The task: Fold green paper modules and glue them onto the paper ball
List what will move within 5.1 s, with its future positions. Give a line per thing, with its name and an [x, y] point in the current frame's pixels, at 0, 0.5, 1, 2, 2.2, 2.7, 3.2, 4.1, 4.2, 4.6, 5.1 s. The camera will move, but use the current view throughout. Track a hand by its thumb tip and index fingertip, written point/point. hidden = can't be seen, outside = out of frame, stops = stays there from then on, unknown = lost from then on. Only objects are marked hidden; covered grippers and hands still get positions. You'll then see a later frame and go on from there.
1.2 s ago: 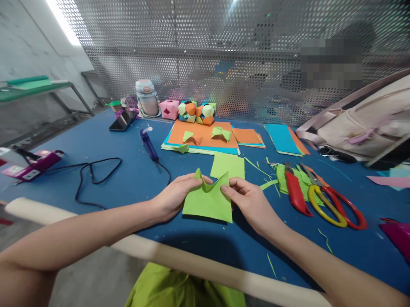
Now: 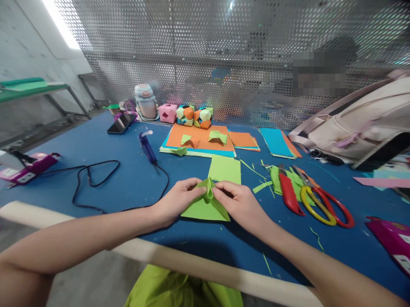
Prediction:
green origami paper: [208, 202] [204, 200] [205, 204] [207, 209] [207, 212] [207, 217] [202, 218] [206, 207] [206, 208] stops
left hand: [211, 189]/[208, 193] [208, 190]/[205, 191] [210, 190]/[206, 194] [205, 199]/[203, 199] [202, 202]/[206, 200] [205, 203]/[207, 201] [202, 206]/[204, 200] [208, 194]/[207, 192] [208, 196]/[207, 193] [205, 201]/[208, 196] [207, 196]/[214, 199]
right hand: [213, 189]/[212, 200] [212, 192]/[210, 196] [211, 194]/[211, 198] [212, 200]/[205, 197] [214, 201]/[205, 202] [216, 206]/[206, 206] [212, 209]/[201, 206] [216, 198]/[210, 192] [216, 198]/[210, 194] [217, 198]/[210, 199] [217, 198]/[210, 199]

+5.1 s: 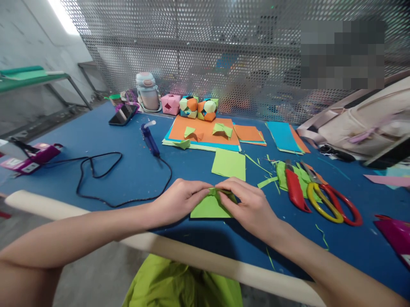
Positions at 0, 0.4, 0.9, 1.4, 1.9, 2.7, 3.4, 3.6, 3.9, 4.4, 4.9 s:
green origami paper: [211, 205] [210, 205] [209, 211] [212, 207] [209, 217] [208, 183] [210, 197] [210, 201] [207, 204] [208, 187] [208, 193]
left hand: [211, 190]/[218, 193] [206, 192]/[213, 195] [210, 195]/[215, 199] [207, 193]/[213, 196] [202, 204]/[203, 207] [203, 181]/[195, 181] [203, 188]/[200, 189] [203, 190]/[202, 190] [199, 191]/[205, 197] [200, 181]/[193, 180] [199, 181]/[191, 181]
right hand: [222, 193]/[214, 193] [220, 194]/[213, 195] [218, 198]/[211, 198] [221, 194]/[213, 195] [217, 204]/[213, 210] [213, 188]/[216, 171] [215, 184]/[208, 178] [220, 183]/[211, 191] [212, 185]/[207, 194] [212, 178]/[215, 176] [215, 178]/[208, 178]

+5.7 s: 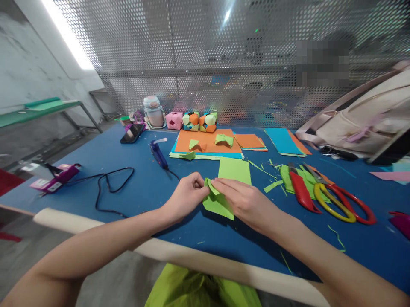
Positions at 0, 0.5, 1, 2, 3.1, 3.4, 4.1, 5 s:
left hand: [208, 189]/[202, 190] [207, 189]/[202, 191] [208, 192]/[205, 194] [209, 193]/[203, 193] [212, 191]/[205, 194] [212, 190]/[204, 193] [215, 190]/[216, 195] [213, 200]/[213, 204]
right hand: [227, 193]/[209, 185] [226, 196]/[208, 185] [220, 190]/[213, 183] [220, 187]/[219, 193] [221, 189]/[222, 196] [218, 191]/[217, 196] [219, 191]/[216, 195] [225, 198]/[215, 200]

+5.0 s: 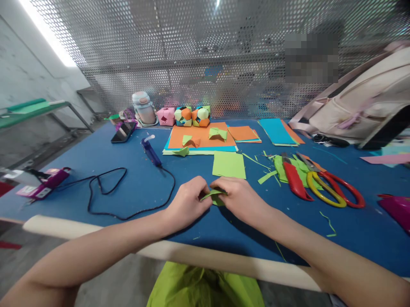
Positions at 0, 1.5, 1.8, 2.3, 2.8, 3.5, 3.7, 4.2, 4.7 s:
green origami paper: [215, 197] [216, 202] [208, 185] [207, 187] [207, 194] [206, 191] [208, 191] [209, 191] [211, 193]
left hand: [207, 196]/[206, 199] [205, 198]/[207, 209] [203, 190]/[210, 186] [211, 197]/[216, 192] [212, 195]/[215, 194] [215, 195]/[216, 197] [213, 195]/[216, 195] [216, 187]/[219, 193] [217, 186]/[215, 196]
right hand: [219, 193]/[209, 195] [217, 190]/[212, 197] [217, 178]/[213, 168] [214, 179]/[212, 180] [215, 187]/[204, 186] [212, 186]/[206, 188] [213, 184]/[206, 184] [212, 184]/[206, 177] [212, 181]/[211, 186]

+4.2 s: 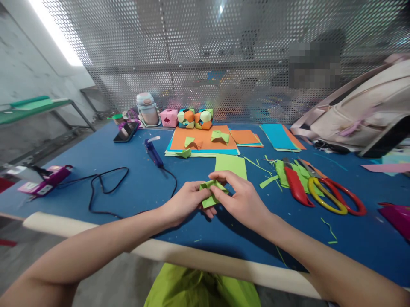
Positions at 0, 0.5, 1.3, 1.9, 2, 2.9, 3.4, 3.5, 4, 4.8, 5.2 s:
left hand: [218, 190]/[221, 195] [220, 188]/[217, 199] [218, 188]/[216, 198] [212, 186]/[203, 198] [213, 186]/[203, 198] [209, 183]/[207, 193] [212, 187]/[215, 189] [211, 185]/[216, 188] [209, 185]/[206, 187] [210, 187]/[215, 188] [214, 189]/[212, 198]
right hand: [215, 186]/[209, 179] [215, 183]/[214, 188] [214, 186]/[215, 192] [216, 184]/[215, 190] [216, 184]/[217, 192] [217, 184]/[217, 191] [218, 187]/[221, 197] [218, 183]/[222, 195] [218, 186]/[222, 195] [216, 188]/[222, 199] [213, 187]/[207, 186]

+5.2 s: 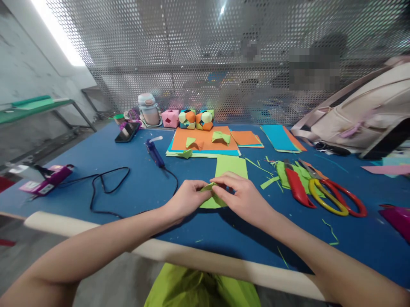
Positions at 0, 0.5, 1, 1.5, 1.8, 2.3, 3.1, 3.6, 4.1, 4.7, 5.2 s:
green origami paper: [213, 197] [214, 199] [214, 201] [212, 199] [208, 191] [210, 190] [215, 187] [212, 187] [211, 186] [213, 190] [211, 193]
left hand: [216, 190]/[213, 199] [218, 194]/[213, 201] [215, 197]/[204, 202] [215, 195]/[203, 201] [211, 187]/[208, 194] [212, 183]/[209, 192] [212, 185]/[218, 185] [209, 185]/[205, 192] [208, 185]/[206, 190] [211, 188]/[214, 192] [208, 192]/[207, 195]
right hand: [215, 187]/[209, 187] [213, 189]/[211, 192] [212, 187]/[212, 193] [212, 185]/[213, 197] [212, 183]/[212, 187] [213, 185]/[215, 184] [221, 181]/[226, 188] [217, 183]/[225, 194] [216, 184]/[223, 193] [216, 189]/[224, 196] [214, 193]/[221, 198]

